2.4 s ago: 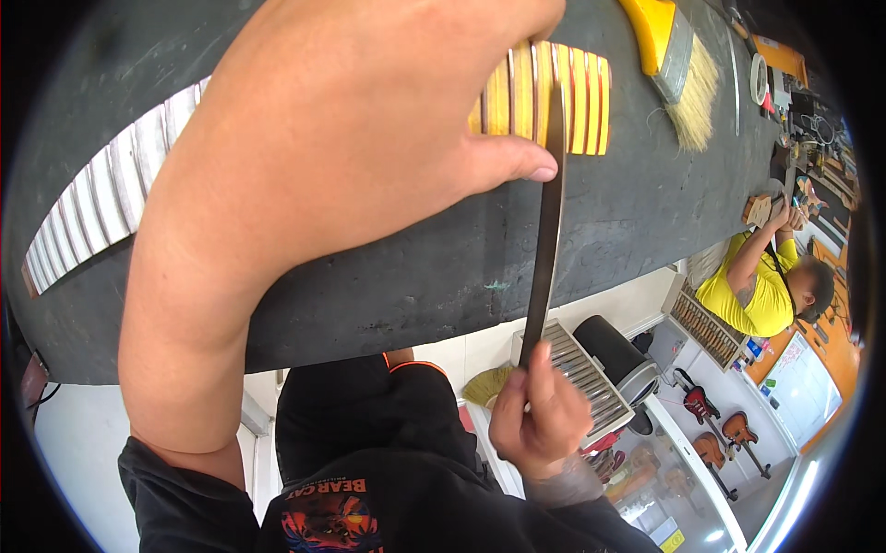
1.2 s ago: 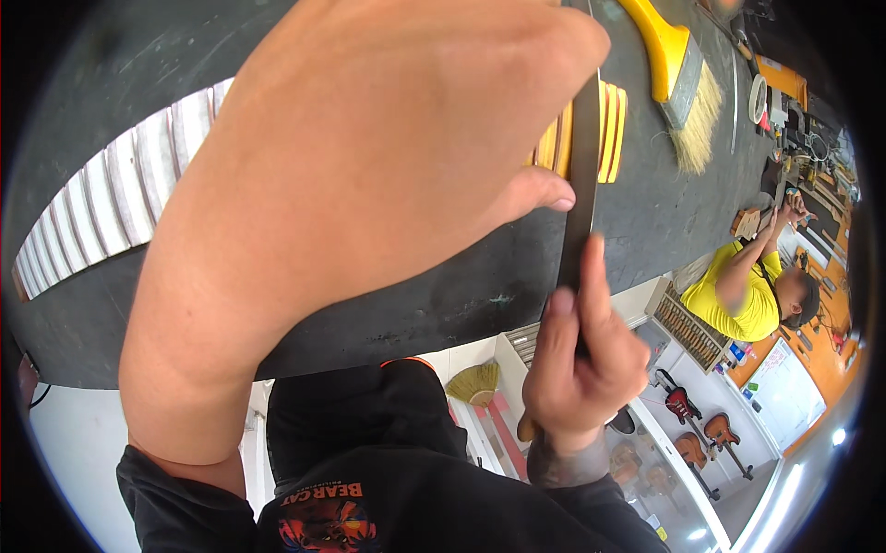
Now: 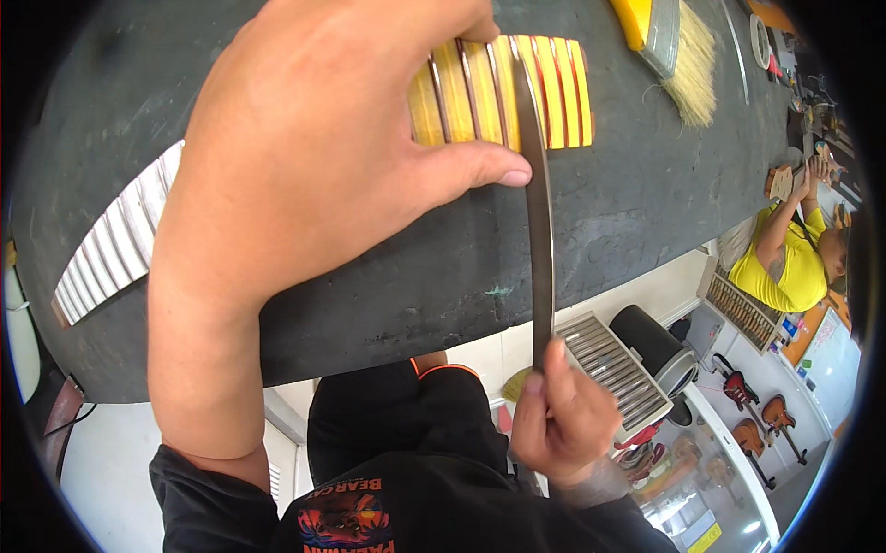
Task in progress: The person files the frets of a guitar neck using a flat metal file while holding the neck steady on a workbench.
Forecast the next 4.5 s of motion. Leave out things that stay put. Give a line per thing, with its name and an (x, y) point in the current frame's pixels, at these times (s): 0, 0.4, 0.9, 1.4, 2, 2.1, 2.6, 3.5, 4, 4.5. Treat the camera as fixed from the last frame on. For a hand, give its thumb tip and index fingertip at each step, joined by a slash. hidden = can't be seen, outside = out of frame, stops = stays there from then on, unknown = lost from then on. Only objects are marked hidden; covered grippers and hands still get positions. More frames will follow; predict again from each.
flat metal file with wooden handle: (543, 249) (561, 199) (524, 286) (522, 177) (517, 149) (522, 207) (511, 138) (517, 292) (523, 154) (522, 146)
left hand: (514, 183)/(506, 46) (497, 179)/(490, 45) (471, 175)/(464, 45) (492, 169)/(487, 32) (485, 177)/(473, 44) (503, 177)/(489, 37) (475, 171)/(451, 36) (467, 166)/(460, 33) (503, 168)/(499, 30) (475, 162)/(468, 35)
right hand: (532, 367)/(548, 321) (555, 295)/(574, 220) (523, 395)/(536, 359) (533, 289)/(533, 213) (535, 278)/(542, 201) (525, 311)/(536, 243) (523, 271)/(523, 187) (519, 401)/(534, 365) (537, 279)/(549, 201) (538, 280)/(547, 206)

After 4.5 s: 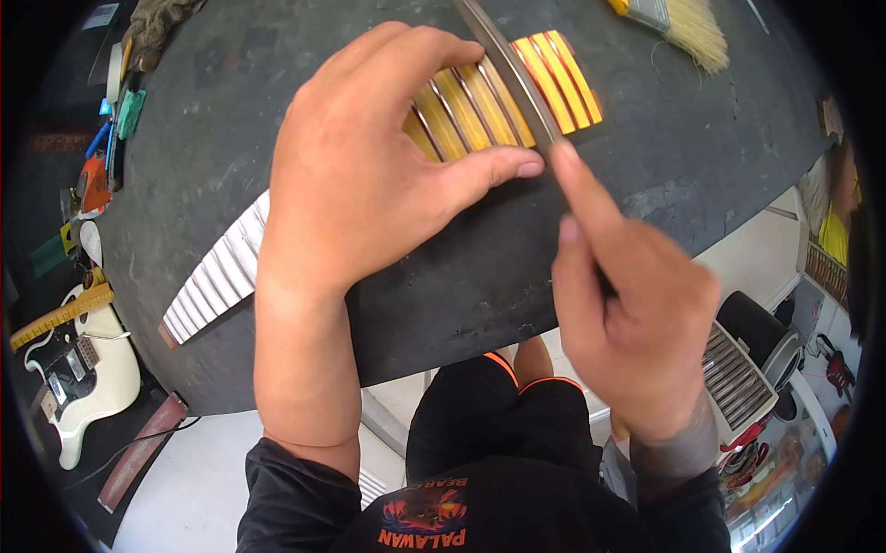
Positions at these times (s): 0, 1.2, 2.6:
flat metal file with wooden handle: (550, 141) (609, 271) (611, 254)
left hand: (511, 165)/(465, 60) (505, 137)/(478, 45) (521, 158)/(503, 57)
right hand: (598, 264)/(580, 190) (618, 377)/(623, 334) (608, 353)/(611, 304)

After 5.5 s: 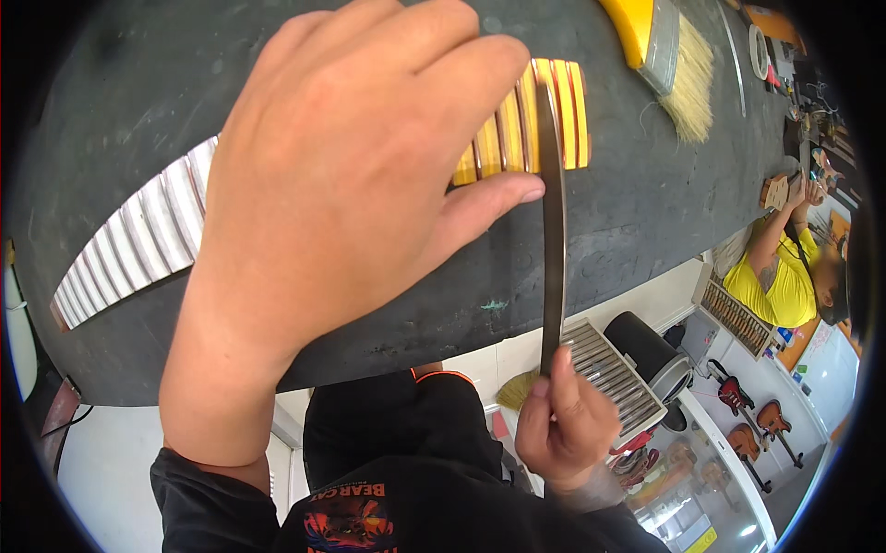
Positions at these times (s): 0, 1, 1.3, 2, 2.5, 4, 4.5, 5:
flat metal file with wooden handle: (555, 249) (537, 260) (536, 205) (511, 316) (520, 178) (566, 193) (532, 285) (535, 263)
right hand: (538, 376)/(552, 333) (522, 370)/(538, 323) (534, 314)/(552, 242) (514, 412)/(530, 373) (535, 272)/(544, 181) (554, 263)/(571, 182) (517, 396)/(532, 354) (527, 371)/(548, 317)

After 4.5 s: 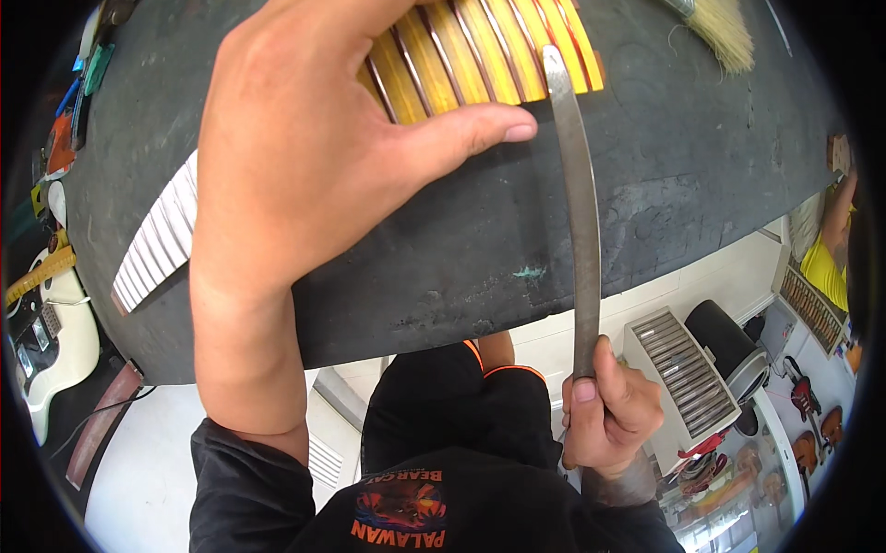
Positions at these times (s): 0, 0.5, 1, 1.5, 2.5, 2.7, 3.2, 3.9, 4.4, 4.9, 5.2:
flat metal file with wooden handle: (587, 256) (578, 224) (570, 229) (538, 92) (568, 203) (573, 278) (548, 206) (558, 277) (547, 203) (541, 96) (660, 214)
right hand: (571, 385)/(585, 335) (576, 354)/(590, 284) (566, 350)/(579, 284) (559, 185)/(556, 79) (574, 333)/(583, 258) (573, 381)/(585, 330) (561, 324)/(571, 250) (567, 399)/(581, 345) (564, 319)/(573, 243) (566, 159)/(561, 67) (637, 306)/(660, 227)

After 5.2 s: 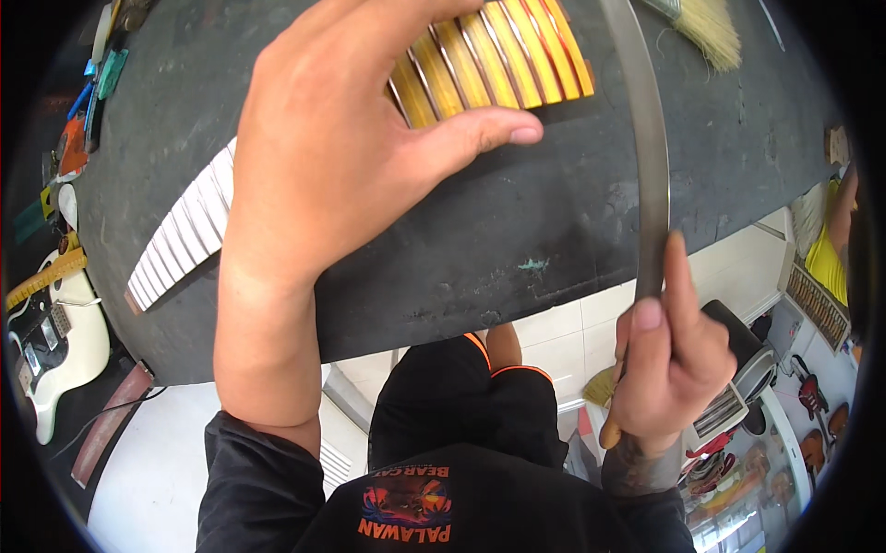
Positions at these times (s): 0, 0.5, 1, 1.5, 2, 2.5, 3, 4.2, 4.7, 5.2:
flat metal file with wooden handle: (653, 207) (593, 258) (579, 94) (617, 185) (622, 234) (618, 250) (609, 269) (566, 216) (567, 265) (559, 217)
left hand: (554, 121)/(481, 2) (538, 134)/(481, 15) (536, 129)/(484, 13) (530, 129)/(489, 26) (530, 134)/(497, 31) (527, 131)/(499, 18) (513, 131)/(495, 12) (484, 148)/(471, 19) (491, 146)/(482, 18) (484, 130)/(478, 17)
right hand: (635, 295)/(653, 220) (589, 375)/(595, 334) (603, 203)/(585, 109) (610, 288)/(615, 214) (602, 343)/(612, 289) (601, 346)/(612, 300) (593, 376)/(605, 336) (574, 335)/(576, 267) (571, 363)/(575, 311) (575, 330)/(575, 269)

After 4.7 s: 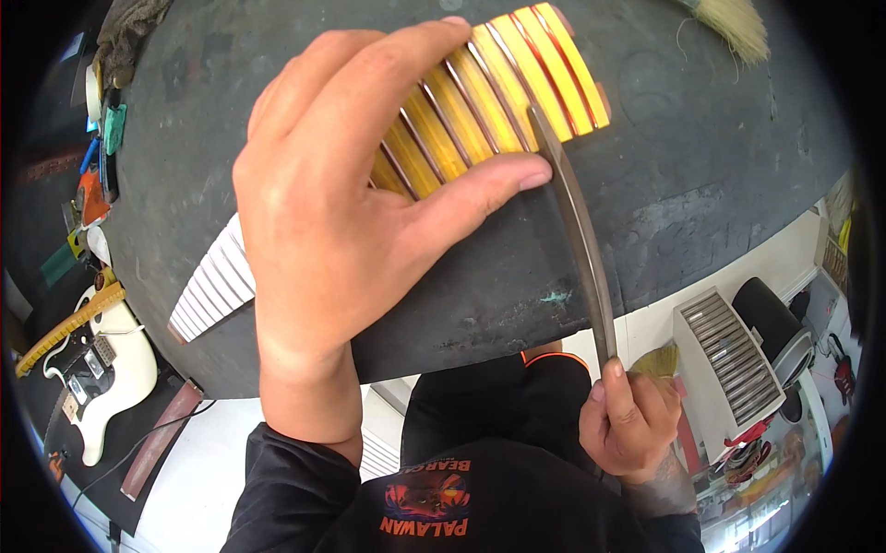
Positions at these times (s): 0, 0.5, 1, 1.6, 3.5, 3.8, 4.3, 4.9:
flat metal file with wooden handle: (594, 283) (582, 242) (611, 210) (608, 271) (626, 160) (679, 249) (657, 258) (624, 111)
left hand: (504, 178)/(471, 42) (496, 161)/(468, 40) (499, 154)/(457, 32) (528, 146)/(489, 7) (547, 147)/(500, 16) (571, 145)/(498, 22) (555, 139)/(482, 38) (573, 139)/(514, 31)
right hand: (599, 378)/(599, 338) (600, 351)/(596, 302) (621, 296)/(618, 227) (623, 384)/(629, 348) (639, 242)/(634, 144) (654, 357)/(669, 315) (643, 366)/(651, 333) (650, 209)/(633, 116)

